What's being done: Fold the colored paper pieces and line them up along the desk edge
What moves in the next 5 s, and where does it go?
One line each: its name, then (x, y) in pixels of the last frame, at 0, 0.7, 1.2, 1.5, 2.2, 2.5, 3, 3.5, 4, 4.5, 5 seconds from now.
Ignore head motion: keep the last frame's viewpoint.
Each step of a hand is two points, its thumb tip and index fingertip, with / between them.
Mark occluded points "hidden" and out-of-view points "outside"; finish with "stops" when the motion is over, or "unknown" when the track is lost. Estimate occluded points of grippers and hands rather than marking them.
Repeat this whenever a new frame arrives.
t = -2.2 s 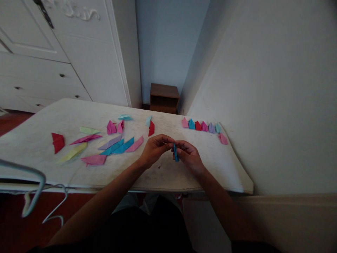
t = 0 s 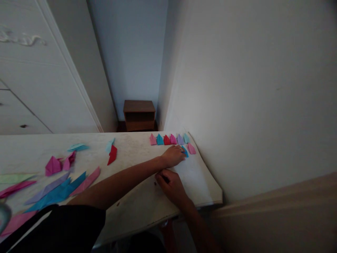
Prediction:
magenta folded paper piece: (53, 166) (53, 166) (53, 166) (53, 166) (53, 166) (50, 168) (39, 172) (32, 190) (68, 201) (83, 189) (126, 161)
left hand: (184, 159)/(184, 158) (184, 155)/(184, 154) (155, 170)/(157, 172) (122, 190)/(127, 189) (101, 198)/(109, 194) (101, 198)/(107, 199) (100, 201)/(108, 198) (82, 192)/(93, 186) (67, 191)/(86, 184) (83, 191)/(88, 183) (95, 190)/(99, 186)
right hand: (157, 175)/(157, 182) (157, 177)/(157, 183) (156, 177)/(156, 183) (153, 177)/(154, 183) (59, 167)/(58, 163) (44, 175)/(49, 167) (39, 172)/(30, 165) (34, 193)/(50, 184) (70, 198)/(77, 193) (86, 193)/(91, 187) (132, 159)/(134, 158)

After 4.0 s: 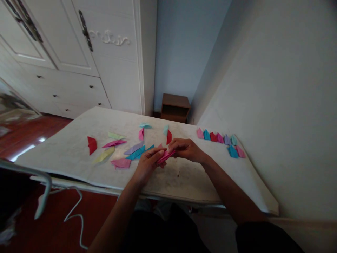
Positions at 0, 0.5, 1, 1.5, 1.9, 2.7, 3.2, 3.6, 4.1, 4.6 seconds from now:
magenta folded paper piece: (166, 156) (170, 153) (194, 142) (224, 150) (224, 147) (226, 146) (225, 149) stops
left hand: (162, 150)/(166, 150) (168, 154)/(166, 150) (170, 157)/(168, 155) (172, 158)/(170, 157) (171, 158)/(170, 157) (171, 159)/(170, 157) (169, 158)/(171, 158) (166, 155)/(168, 156) (143, 147)/(145, 146) (137, 127)/(140, 124)
right hand: (172, 154)/(169, 153) (171, 156)/(168, 154) (198, 142)/(195, 142) (228, 148)/(224, 147) (218, 155)/(217, 150) (213, 153)/(214, 149) (183, 153)/(181, 153) (167, 168)/(169, 172) (169, 165)/(171, 170) (169, 165)/(172, 169)

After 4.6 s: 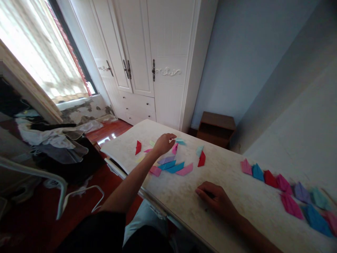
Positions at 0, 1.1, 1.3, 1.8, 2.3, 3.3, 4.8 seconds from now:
light blue folded paper piece: (181, 142) (179, 135) (193, 155) (211, 170) (211, 169) (205, 173) (273, 192)
left hand: (173, 141)/(175, 139) (175, 137)/(177, 138) (190, 155)/(189, 156) (208, 169)/(209, 173) (209, 175)/(206, 174) (211, 177)/(210, 183) (265, 192)/(264, 191)
right hand: (197, 190)/(199, 197) (197, 191)/(198, 197) (201, 186)/(200, 189) (214, 174)/(211, 178) (214, 175)/(212, 181) (213, 179)/(212, 175) (207, 204)/(208, 204)

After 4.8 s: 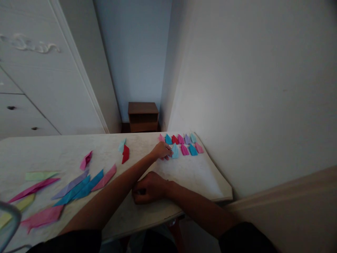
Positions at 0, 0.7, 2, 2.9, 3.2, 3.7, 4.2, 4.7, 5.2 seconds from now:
pink folded paper piece: (43, 218) (43, 218) (43, 218) (43, 218) (43, 218) (38, 223) (25, 218) (72, 190) (110, 180)
left hand: (172, 154)/(172, 154) (177, 157)/(178, 155) (166, 144)/(169, 144) (72, 212)/(83, 214) (80, 223)/(81, 234) (81, 221)/(80, 235) (80, 226)/(87, 227) (81, 225)/(90, 224) (85, 219)/(92, 219)
right hand: (135, 198)/(136, 196) (130, 196)/(134, 195) (133, 190)/(135, 193) (120, 185)/(125, 189) (86, 192)/(89, 191) (38, 221)/(33, 226) (12, 220)/(19, 215) (63, 187)/(78, 178) (106, 174)/(115, 169)

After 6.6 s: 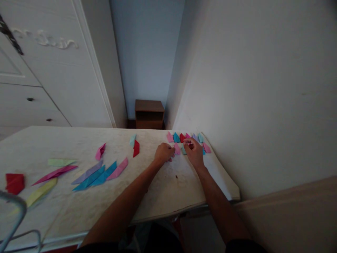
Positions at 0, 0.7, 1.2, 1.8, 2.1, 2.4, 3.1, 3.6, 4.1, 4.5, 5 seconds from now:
red paper boat: (136, 148) (136, 148) (136, 148) (136, 148) (136, 148) (136, 148) (136, 148) (136, 150) (146, 159) (160, 177) (154, 184)
left hand: (174, 150)/(174, 155) (176, 150)/(175, 152) (178, 150)/(177, 147) (179, 150)/(179, 145) (172, 157)/(170, 157) (155, 175)/(154, 177) (144, 186)/(145, 188) (143, 186)/(145, 188) (142, 184)/(145, 184) (146, 189)/(148, 186) (150, 189)/(149, 196)
right hand: (185, 143)/(184, 141) (189, 142)/(187, 141) (194, 142)/(194, 139) (189, 143)/(186, 140) (178, 149)/(175, 147) (168, 158)/(166, 157) (137, 158)/(134, 146) (133, 159)/(130, 155) (155, 156)/(154, 155) (171, 177)/(172, 174) (166, 184)/(166, 180)

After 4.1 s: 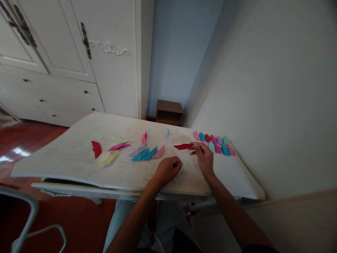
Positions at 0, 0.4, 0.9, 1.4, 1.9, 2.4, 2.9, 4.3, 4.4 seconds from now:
red paper boat: (184, 146) (198, 161) (195, 165) (213, 166) (218, 160) (225, 159) (226, 159) (240, 160) (240, 160)
left hand: (181, 164)/(182, 166) (189, 167)/(187, 166) (193, 167)/(189, 173) (196, 168)/(193, 169) (210, 160)/(210, 162) (219, 156)/(217, 158) (222, 161)/(220, 160) (224, 166)/(225, 163) (214, 168)/(214, 166)
right hand: (195, 144)/(192, 144) (212, 160)/(209, 160) (208, 165)/(203, 164) (222, 165)/(220, 162) (232, 169)/(230, 170) (230, 176)/(228, 179) stops

